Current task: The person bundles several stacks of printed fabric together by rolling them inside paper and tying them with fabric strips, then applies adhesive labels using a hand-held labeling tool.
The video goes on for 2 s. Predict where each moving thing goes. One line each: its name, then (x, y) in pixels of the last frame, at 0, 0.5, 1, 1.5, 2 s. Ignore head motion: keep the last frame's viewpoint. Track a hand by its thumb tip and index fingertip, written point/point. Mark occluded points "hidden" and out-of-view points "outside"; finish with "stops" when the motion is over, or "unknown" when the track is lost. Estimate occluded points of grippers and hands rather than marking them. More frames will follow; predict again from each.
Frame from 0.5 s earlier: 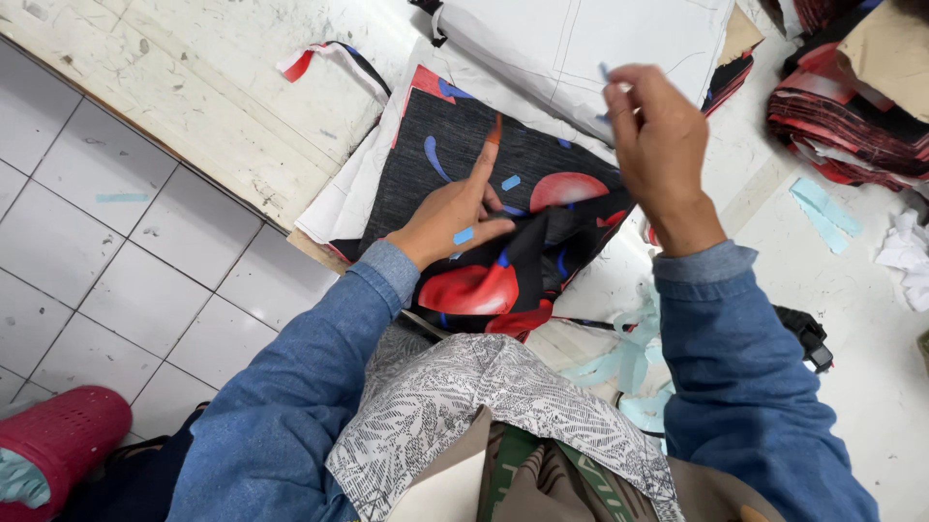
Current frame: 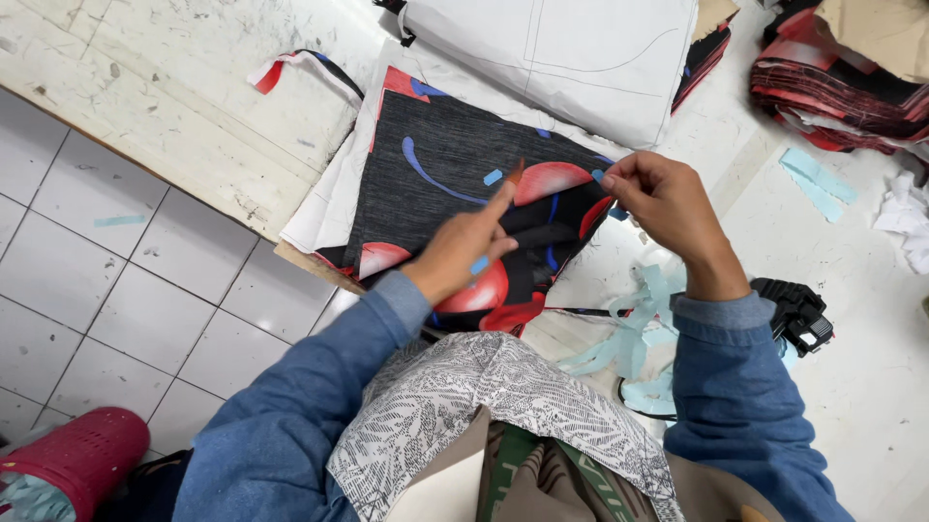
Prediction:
black fabric piece with red cherry print: (523, 246) (451, 154) (457, 169) hidden hidden
black fabric piece with red cherry print: hidden (500, 249) (499, 262) (460, 171) (458, 181)
small blue sticker label: (598, 175) (487, 172) (489, 185) hidden hidden
small blue sticker label: hidden hidden hidden (523, 127) (486, 170)
left hand: (508, 248)/(502, 181) (464, 206)/(458, 153) (501, 235)/(509, 191) (383, 110)/(362, 51) (377, 101)/(387, 48)
right hand: (609, 193)/(609, 189) (499, 179)/(509, 175) (521, 228)/(521, 222) (535, 161)/(536, 138) (511, 204)/(507, 181)

